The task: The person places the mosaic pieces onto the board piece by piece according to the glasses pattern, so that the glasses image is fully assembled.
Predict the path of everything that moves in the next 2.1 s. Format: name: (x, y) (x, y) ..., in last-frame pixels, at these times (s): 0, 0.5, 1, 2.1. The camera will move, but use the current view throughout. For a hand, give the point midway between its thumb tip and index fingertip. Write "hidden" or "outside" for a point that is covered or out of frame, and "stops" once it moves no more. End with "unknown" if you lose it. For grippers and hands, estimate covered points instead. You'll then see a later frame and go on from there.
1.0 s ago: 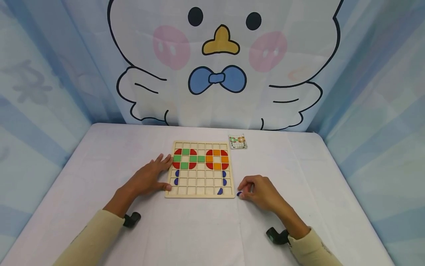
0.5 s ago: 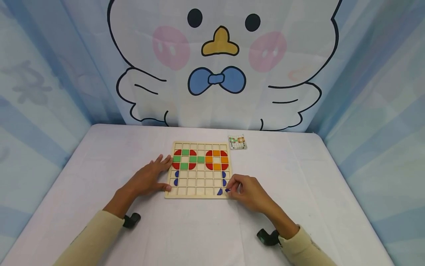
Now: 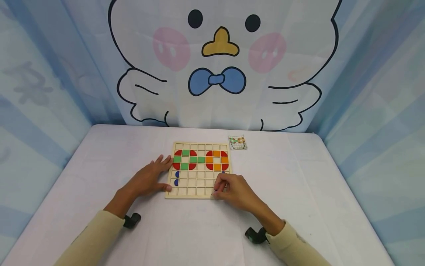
small blue semicircular mosaic piece: (216, 191) (196, 192) (181, 189) (180, 191)
right hand: (216, 192) (198, 193) (182, 189) (181, 190)

